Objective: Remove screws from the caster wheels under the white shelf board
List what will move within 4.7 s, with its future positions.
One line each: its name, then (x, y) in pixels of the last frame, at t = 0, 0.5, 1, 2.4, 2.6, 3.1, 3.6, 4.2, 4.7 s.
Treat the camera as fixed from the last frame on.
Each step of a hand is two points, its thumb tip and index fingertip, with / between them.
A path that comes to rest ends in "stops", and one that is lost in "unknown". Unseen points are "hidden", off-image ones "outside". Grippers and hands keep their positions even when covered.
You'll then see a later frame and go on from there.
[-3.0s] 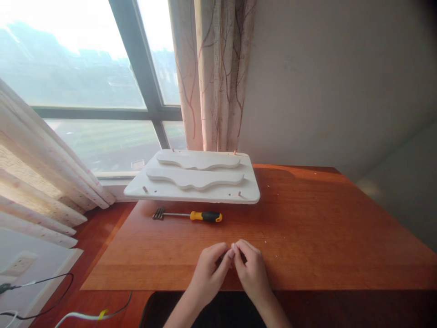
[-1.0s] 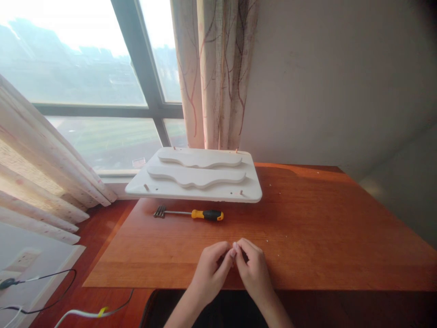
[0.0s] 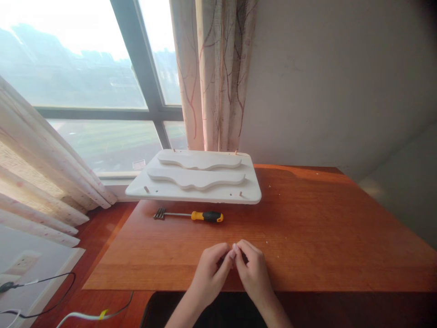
left hand: (234, 251)/(228, 269) (235, 252)/(228, 269) (234, 251)/(228, 270) (234, 251)/(228, 270) (234, 251)/(228, 270) (234, 251)/(228, 270) (234, 252)/(228, 270) (186, 230)/(188, 225) (164, 219)/(165, 214)
right hand: (235, 246)/(238, 264) (236, 246)/(239, 265) (235, 246)/(238, 265) (235, 247)/(237, 265) (235, 247)/(238, 265) (235, 247)/(238, 266) (235, 247)/(237, 265) (232, 236)/(228, 238) (207, 225)/(203, 212)

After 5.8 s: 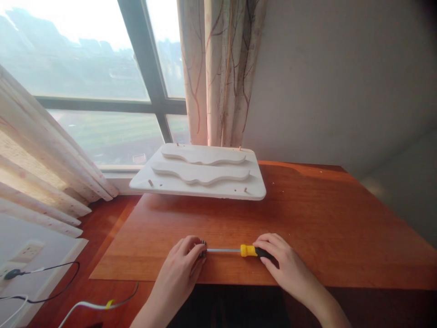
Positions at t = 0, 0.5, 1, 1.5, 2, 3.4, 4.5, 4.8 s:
white shelf board: (201, 169) (201, 169) (202, 169) (216, 178) (224, 192) (228, 200) stops
white scalloped rail: (203, 156) (203, 156) (203, 156) (203, 156) (203, 156) (228, 179) (226, 170) (228, 162)
left hand: (199, 255)/(206, 252) (179, 220)/(182, 211) (150, 183)/(150, 182) (166, 196)/(167, 198) (165, 216)/(167, 216) (187, 178)/(188, 173) (188, 169)/(188, 167) (191, 162)/(191, 160)
right hand: (266, 256)/(253, 249) (257, 212)/(252, 208) (245, 189)/(243, 193) (271, 199)/(266, 201) (286, 227)/(282, 229) (267, 184)/(265, 178) (266, 176)/(264, 174) (268, 165)/(266, 164)

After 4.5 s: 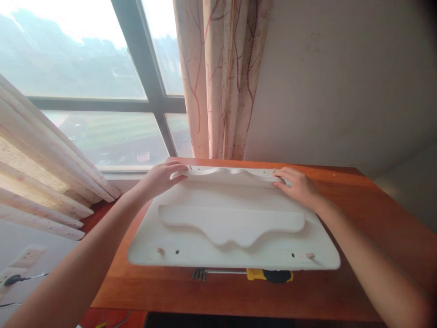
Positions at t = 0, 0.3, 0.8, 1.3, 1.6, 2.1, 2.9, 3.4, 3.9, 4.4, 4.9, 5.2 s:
white scalloped rail: (229, 177) (232, 167) (234, 160) (234, 163) (233, 164) stops
left hand: (187, 175)/(188, 172) (191, 167)/(191, 165) (195, 160)/(195, 157) (196, 163)/(196, 160) (196, 165)/(195, 161) (196, 166)/(195, 163) (197, 166)/(196, 163) (198, 166)/(196, 163) (198, 166)/(196, 163) (195, 166)/(197, 162) (181, 184)/(183, 179) (178, 215)/(178, 214)
right hand: (275, 183)/(273, 180) (277, 171)/(275, 169) (274, 162)/(272, 161) (274, 165)/(272, 164) (274, 166)/(272, 165) (273, 167)/(271, 166) (272, 168)/(270, 166) (272, 168)/(270, 166) (272, 168)/(269, 166) (273, 168)/(270, 167) (285, 193)/(280, 185) (296, 225)/(290, 216)

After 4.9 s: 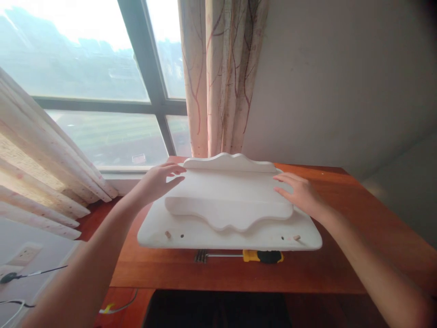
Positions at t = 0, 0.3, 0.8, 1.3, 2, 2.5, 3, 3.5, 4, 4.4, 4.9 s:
white scalloped rail: (229, 212) (229, 212) (230, 213) (231, 212) (231, 210) (231, 197) (231, 191) (232, 200) (232, 215) (232, 217) (233, 220)
left hand: (183, 178)/(185, 174) (181, 205)/(181, 204) (183, 212)/(182, 208) (183, 208)/(182, 207) (180, 209)/(184, 203) (183, 197)/(187, 193) (185, 194)/(189, 188) (183, 198)/(185, 196) (182, 213)/(185, 213) stops
right hand: (276, 187)/(272, 180) (284, 213)/(280, 206) (281, 221)/(277, 211) (281, 217)/(278, 212) (284, 214)/(278, 207) (281, 195)/(274, 195) (277, 192)/(271, 190) (283, 199)/(277, 195) (284, 212)/(277, 210) (286, 215)/(278, 212) (289, 219)/(280, 215)

